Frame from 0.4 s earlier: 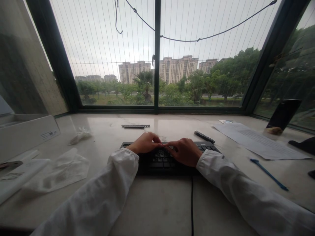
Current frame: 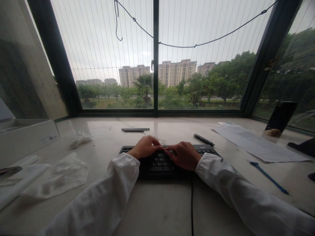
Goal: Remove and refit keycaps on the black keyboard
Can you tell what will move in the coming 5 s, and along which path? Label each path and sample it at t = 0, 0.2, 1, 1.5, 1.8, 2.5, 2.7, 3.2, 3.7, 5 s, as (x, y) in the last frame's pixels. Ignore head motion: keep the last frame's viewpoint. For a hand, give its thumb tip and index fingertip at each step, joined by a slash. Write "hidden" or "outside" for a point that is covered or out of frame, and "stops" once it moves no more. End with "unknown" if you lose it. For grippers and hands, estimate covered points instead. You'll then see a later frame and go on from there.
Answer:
right hand: (166, 151)/(164, 149) (166, 152)/(165, 150) (166, 151)/(163, 149) (167, 150)/(164, 150) (167, 150)/(163, 149) (167, 153)/(167, 155) (167, 153)/(167, 155) (168, 152)/(168, 156) (167, 153)/(165, 156) (167, 149)/(165, 150)

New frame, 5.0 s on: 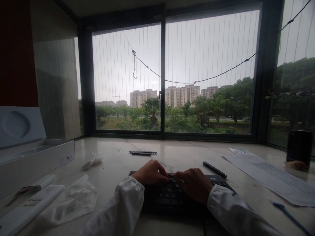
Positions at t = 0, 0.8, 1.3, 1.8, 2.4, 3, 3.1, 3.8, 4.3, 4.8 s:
right hand: (176, 177)/(173, 179) (175, 178)/(173, 179) (175, 179)/(171, 179) (175, 180)/(170, 178) (175, 182)/(175, 185) (175, 183)/(176, 186) (175, 183)/(176, 187) (177, 179)/(176, 181) (176, 179)/(173, 178) (177, 183)/(175, 183)

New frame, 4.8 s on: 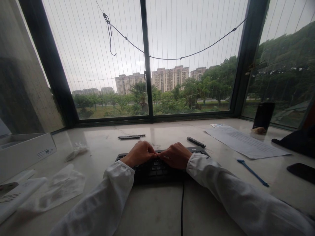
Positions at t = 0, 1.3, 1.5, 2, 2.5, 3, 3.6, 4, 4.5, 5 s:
black keycap: hidden hidden hidden (158, 156) (155, 153) hidden hidden hidden hidden (144, 136)
left hand: (158, 156)/(156, 156) (156, 158)/(153, 160) (158, 158)/(155, 161) (157, 157)/(153, 159) (155, 153)/(153, 156) (135, 142)/(134, 145) (134, 142)/(131, 143) (141, 139)/(141, 137) (141, 136)/(140, 137) (144, 134)/(143, 135)
right hand: (162, 157)/(161, 158) (159, 160)/(163, 160) (160, 159)/(165, 161) (159, 158)/(166, 160) (160, 156)/(164, 158) (159, 156)/(161, 157) (161, 150)/(164, 153) stops

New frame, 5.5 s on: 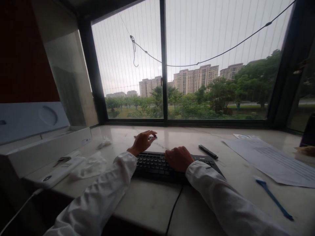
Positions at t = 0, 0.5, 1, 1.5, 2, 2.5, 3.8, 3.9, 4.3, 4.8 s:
left hand: (156, 138)/(157, 134) (156, 156)/(160, 153) stops
right hand: (165, 153)/(170, 156) (161, 154)/(167, 158) (162, 156)/(167, 158) (161, 156)/(165, 158) stops

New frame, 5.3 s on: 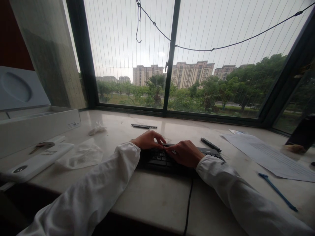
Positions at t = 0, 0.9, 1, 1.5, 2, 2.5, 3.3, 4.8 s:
small metal prying tool: (172, 151) hidden hidden hidden hidden hidden hidden (173, 140)
black keycap: (164, 146) (161, 145) (161, 144) (155, 135) hidden hidden hidden hidden
left hand: (163, 148)/(166, 143) (165, 148)/(160, 142) (164, 149)/(159, 142) (158, 140)/(155, 136) (144, 134)/(144, 132) (143, 129)/(143, 128) (152, 126)/(151, 127) (167, 139)/(169, 139)
right hand: (168, 151)/(167, 150) (167, 150)/(167, 151) (167, 151)/(167, 151) (170, 146)/(168, 146) (173, 151)/(166, 148) (178, 145)/(175, 147) (178, 145)/(177, 147) (172, 140)/(172, 138)

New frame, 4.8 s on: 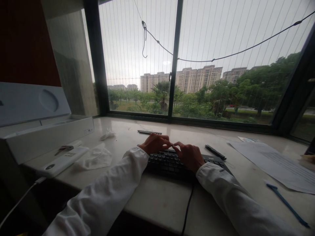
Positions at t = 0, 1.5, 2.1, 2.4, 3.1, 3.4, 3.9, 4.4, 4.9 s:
small metal prying tool: (176, 146) (177, 149) (177, 150) (177, 150) (172, 156) stops
left hand: (170, 145)/(172, 145) (161, 154)/(164, 151) stops
right hand: (174, 147)/(175, 145) (175, 149)/(173, 146) (175, 150)/(173, 148) (175, 150)/(173, 148) (170, 154)/(168, 150) (170, 157)/(166, 151) (172, 157)/(165, 153) (170, 155)/(167, 153) (170, 155)/(168, 154)

